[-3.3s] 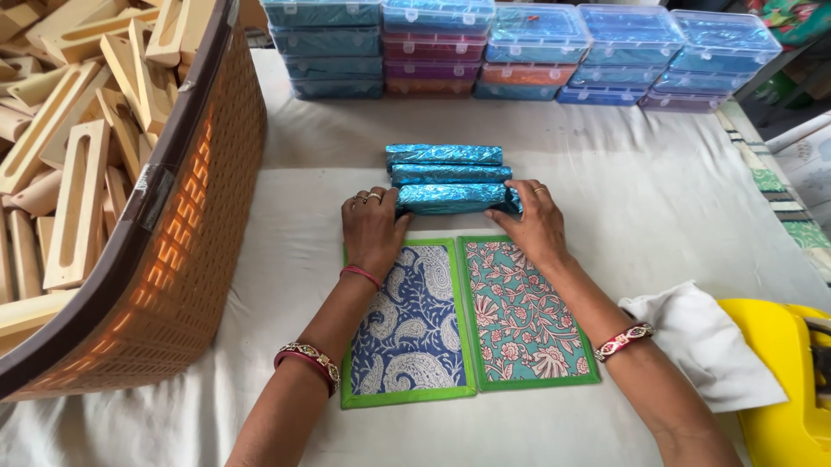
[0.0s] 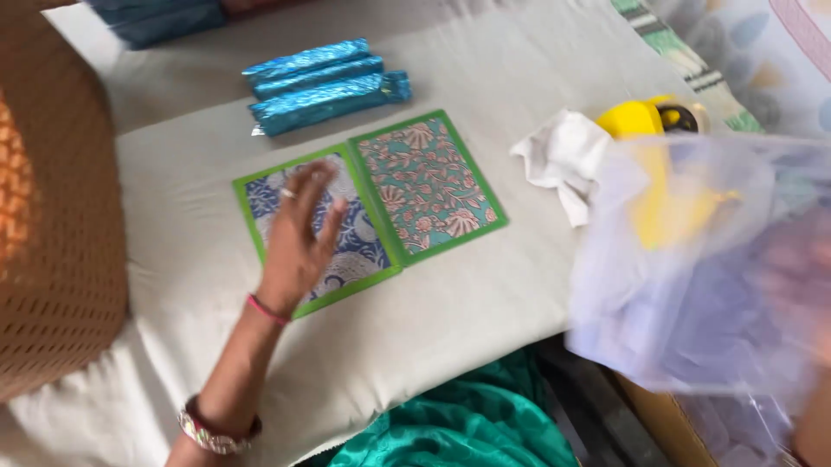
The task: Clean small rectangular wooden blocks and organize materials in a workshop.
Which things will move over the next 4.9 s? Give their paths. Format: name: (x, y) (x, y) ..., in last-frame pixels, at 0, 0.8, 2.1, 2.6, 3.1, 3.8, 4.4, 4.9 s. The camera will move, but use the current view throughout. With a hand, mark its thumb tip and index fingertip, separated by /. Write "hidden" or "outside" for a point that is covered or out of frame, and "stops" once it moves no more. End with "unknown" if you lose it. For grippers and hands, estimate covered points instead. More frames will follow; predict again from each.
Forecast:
clear plastic hinged box: (695, 266) (401, 186) (350, 168) (376, 166) (330, 126) (416, 189) (393, 198) (388, 197)
white cloth: (565, 158) (604, 173) (385, 160) (375, 140) (345, 226) (456, 190) (407, 158) (409, 143)
left hand: (337, 199)/(324, 169) (353, 177)/(366, 169) (279, 181)/(341, 170) (333, 201)/(357, 172) (261, 167)/(299, 135) (358, 205)/(387, 162) (376, 208)/(335, 166) (369, 209)/(342, 155)
right hand: (801, 252)/(797, 245) (532, 177)/(547, 139) (424, 199)/(398, 183) (410, 185)/(398, 160) (365, 257)/(349, 240) (504, 179)/(485, 168) (423, 174)/(412, 143) (423, 149)/(414, 123)

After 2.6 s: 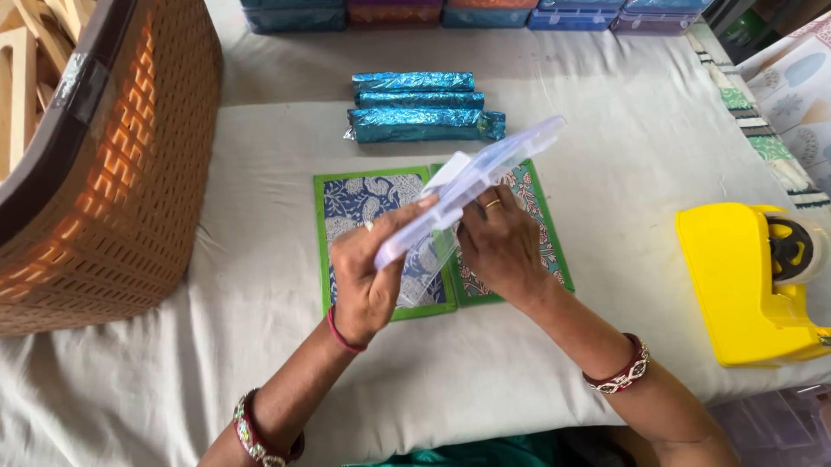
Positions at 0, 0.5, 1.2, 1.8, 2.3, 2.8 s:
clear plastic hinged box: (448, 208) (400, 159) (464, 225) (438, 229) (436, 229) (443, 207)
white cloth: (451, 182) (403, 260) (531, 245) (474, 200) (478, 185) (415, 227)
left hand: (404, 238)/(424, 209) (332, 192)/(366, 161) (404, 232)/(441, 196) (422, 238)/(384, 189) (415, 239)/(397, 182) (351, 196)/(362, 171)
right hand: (462, 222)/(455, 196) (406, 287)/(394, 268) (563, 232)/(545, 218) (474, 211)/(467, 179) (478, 187)/(472, 160) (393, 263)/(387, 226)

